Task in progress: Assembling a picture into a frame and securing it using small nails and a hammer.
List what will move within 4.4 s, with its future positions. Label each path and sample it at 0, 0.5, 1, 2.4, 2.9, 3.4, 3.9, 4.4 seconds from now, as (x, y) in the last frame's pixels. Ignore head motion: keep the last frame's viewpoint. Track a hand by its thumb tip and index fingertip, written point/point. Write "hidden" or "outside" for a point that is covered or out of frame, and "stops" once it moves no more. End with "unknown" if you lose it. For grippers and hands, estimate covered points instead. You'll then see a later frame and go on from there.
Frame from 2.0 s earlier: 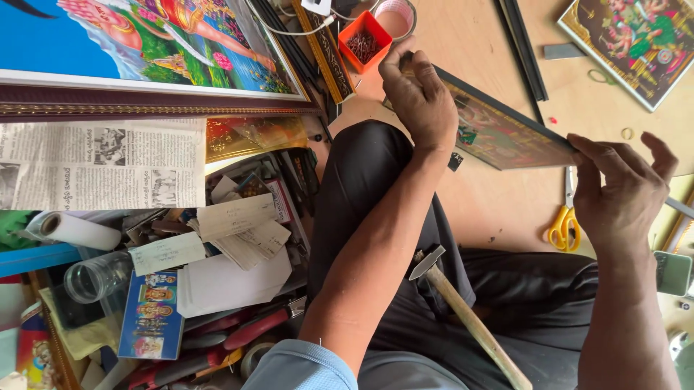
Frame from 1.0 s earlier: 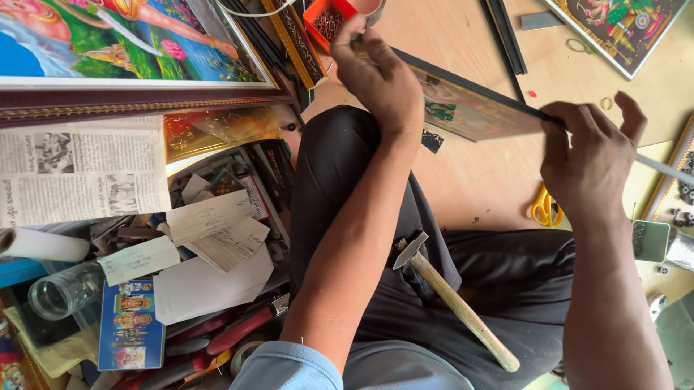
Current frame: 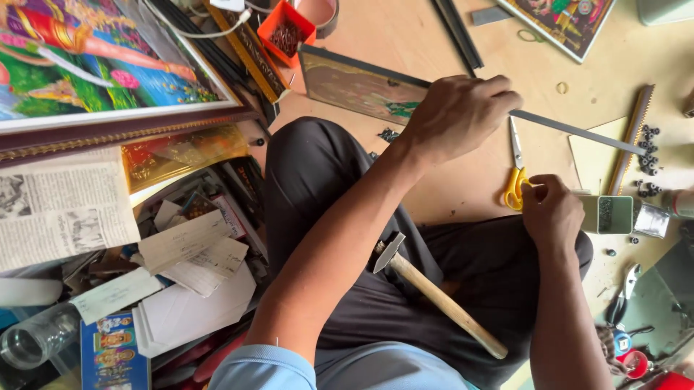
dark deity picture panel with black edging: (390, 95) (383, 89) (378, 87) (376, 85) (378, 88) (379, 88) (455, 117) (460, 115)
yellow-handled scissors: (517, 175) (532, 177) (535, 159) (482, 160) (509, 162) (502, 181) stops
long black edging strip: (418, 82) (403, 70) (394, 69) (388, 66) (388, 67) (389, 68) (461, 105) (462, 109)
left hand: (505, 105)/(509, 104) (498, 101)/(504, 92) (493, 101)/(492, 95) (500, 102)/(502, 92) (494, 94)/(526, 60) (487, 95)/(526, 36) (460, 107)/(462, 92) (452, 117)/(463, 99)
right hand: (530, 183)/(536, 178) (510, 197)/(529, 189) (522, 174)/(514, 178) (462, 194)/(462, 182) (507, 188)/(516, 186) (490, 104)/(493, 88) (539, 145)/(538, 125) (530, 143)/(537, 129)

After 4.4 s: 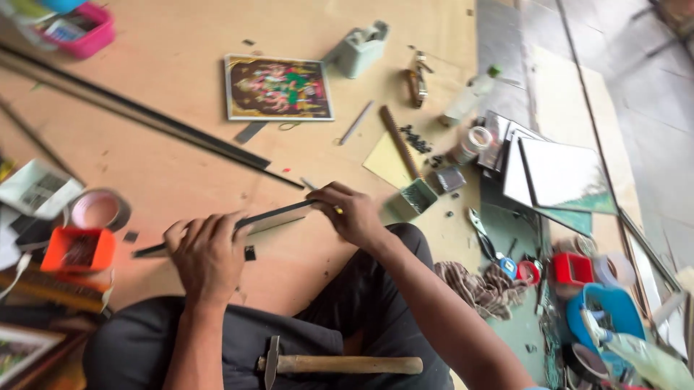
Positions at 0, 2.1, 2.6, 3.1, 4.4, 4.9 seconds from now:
dark deity picture panel with black edging: (252, 224) (245, 243) (248, 248) (242, 242) (242, 240) (236, 243)
long black edging strip: (249, 220) (254, 220) (253, 224) (247, 226) (238, 221) (226, 228)
left hand: (247, 229)/(243, 214) (247, 228)/(232, 211) (250, 232)/(234, 214) (241, 226)/(233, 221) (224, 233)/(235, 218) (232, 230)/(232, 225)
right hand: (317, 207)/(313, 195) (436, 201)/(433, 199) unknown

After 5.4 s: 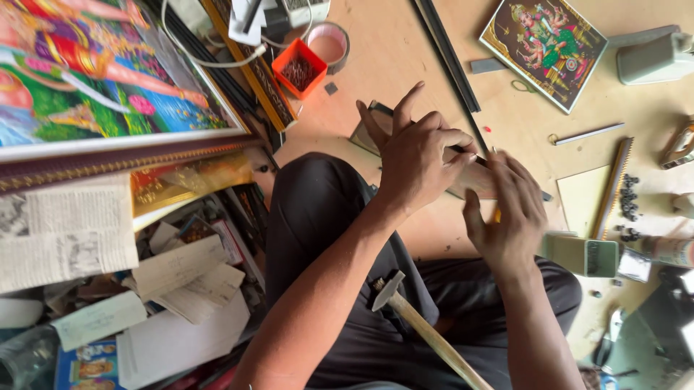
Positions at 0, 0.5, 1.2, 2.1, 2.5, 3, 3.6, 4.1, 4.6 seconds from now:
dark deity picture panel with black edging: (461, 168) (473, 160) (479, 169) (469, 160) (477, 160) (452, 157) (507, 156) (500, 142) (496, 159)
wooden-handled hammer: (428, 334) (439, 316) (560, 202) (574, 206) (479, 286) (447, 323) (440, 337) stops
long black edging strip: (472, 155) (483, 147) (490, 153) (478, 142) (482, 142) (456, 150) hidden hidden hidden
short black edging strip: (589, 134) (589, 134) (589, 134) (589, 134) (589, 134) (589, 134) (589, 134) (610, 127) (579, 130)
left hand: (468, 152)/(470, 146) (482, 147)/(476, 147) (480, 149)/(476, 145) (465, 132)/(473, 128) (472, 138)/(476, 134) (488, 154)/(493, 159) (463, 114)/(443, 123) (457, 93)/(442, 105) (453, 99)/(445, 108)
right hand: (478, 186)/(495, 152) (453, 345)/(454, 311) (573, 247)/(584, 214) (583, 251)/(575, 227) (492, 306)/(503, 287) (487, 320)/(498, 301) (553, 188)/(559, 181) (567, 159)/(568, 148) (552, 179)/(559, 178)

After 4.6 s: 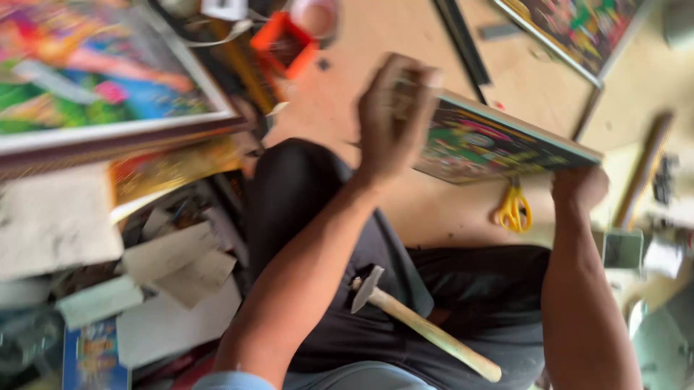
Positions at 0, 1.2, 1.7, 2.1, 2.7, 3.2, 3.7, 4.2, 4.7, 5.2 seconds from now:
dark deity picture panel with black edging: (477, 141) (455, 157) (454, 153) (456, 153) (424, 159) (450, 148) (462, 150) (457, 152) (462, 163) (450, 156)
short black edging strip: (588, 112) (568, 220) (600, 203) (547, 189) (491, 180) (455, 138) (469, 143) (450, 150) (459, 175) (439, 171)
left hand: (431, 75)/(425, 85) (423, 81)/(417, 88) (422, 79)/(418, 84) (422, 82)/(421, 90) (378, 96)/(436, 75) (419, 82)/(432, 58) (429, 85)/(433, 85) (428, 93)/(423, 98) (477, 135)/(464, 127) (481, 130)/(450, 125)
right hand: (560, 165)/(568, 164) (567, 203)/(559, 188) (614, 177)/(629, 159) (575, 170)/(576, 160) (431, 106)/(430, 96) (496, 130)/(504, 122) (554, 150)/(551, 158) (547, 150)/(547, 165) (528, 155)/(527, 163) outside

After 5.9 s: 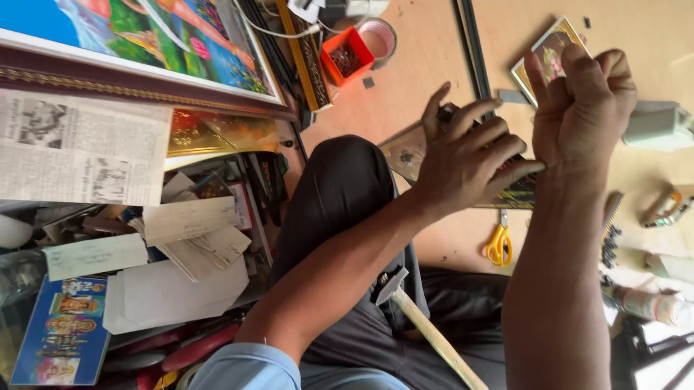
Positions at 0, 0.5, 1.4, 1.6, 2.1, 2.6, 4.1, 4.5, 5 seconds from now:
dark deity picture panel with black edging: (477, 168) (478, 172) (467, 165) (465, 163) (463, 161) (465, 161) stops
left hand: (540, 169)/(508, 153) (542, 172)/(510, 159) (544, 162)/(561, 109) (546, 160)/(549, 98) (546, 163)/(560, 112) (547, 163)/(557, 109) (540, 136)/(555, 90) (531, 138)/(558, 104) (532, 139)/(558, 106)
right hand: (573, 52)/(593, 89) (581, 56)/(602, 96) (620, 50)/(619, 94) (619, 47)/(623, 92) (627, 46)/(624, 98) (624, 44)/(625, 98) (595, 46)/(611, 87) (593, 46)/(607, 97) (591, 46)/(606, 96)

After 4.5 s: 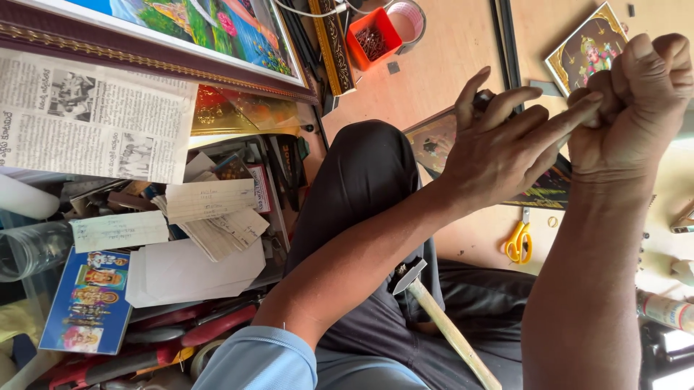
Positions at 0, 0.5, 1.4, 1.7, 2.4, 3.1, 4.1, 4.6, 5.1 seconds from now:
right hand: (644, 39)/(653, 95) (642, 38)/(652, 93) (638, 43)/(650, 95) (638, 46)/(643, 91) (629, 45)/(630, 93) (638, 47)/(641, 95) (639, 43)/(643, 97) (643, 42)/(643, 98) outside/(631, 96)

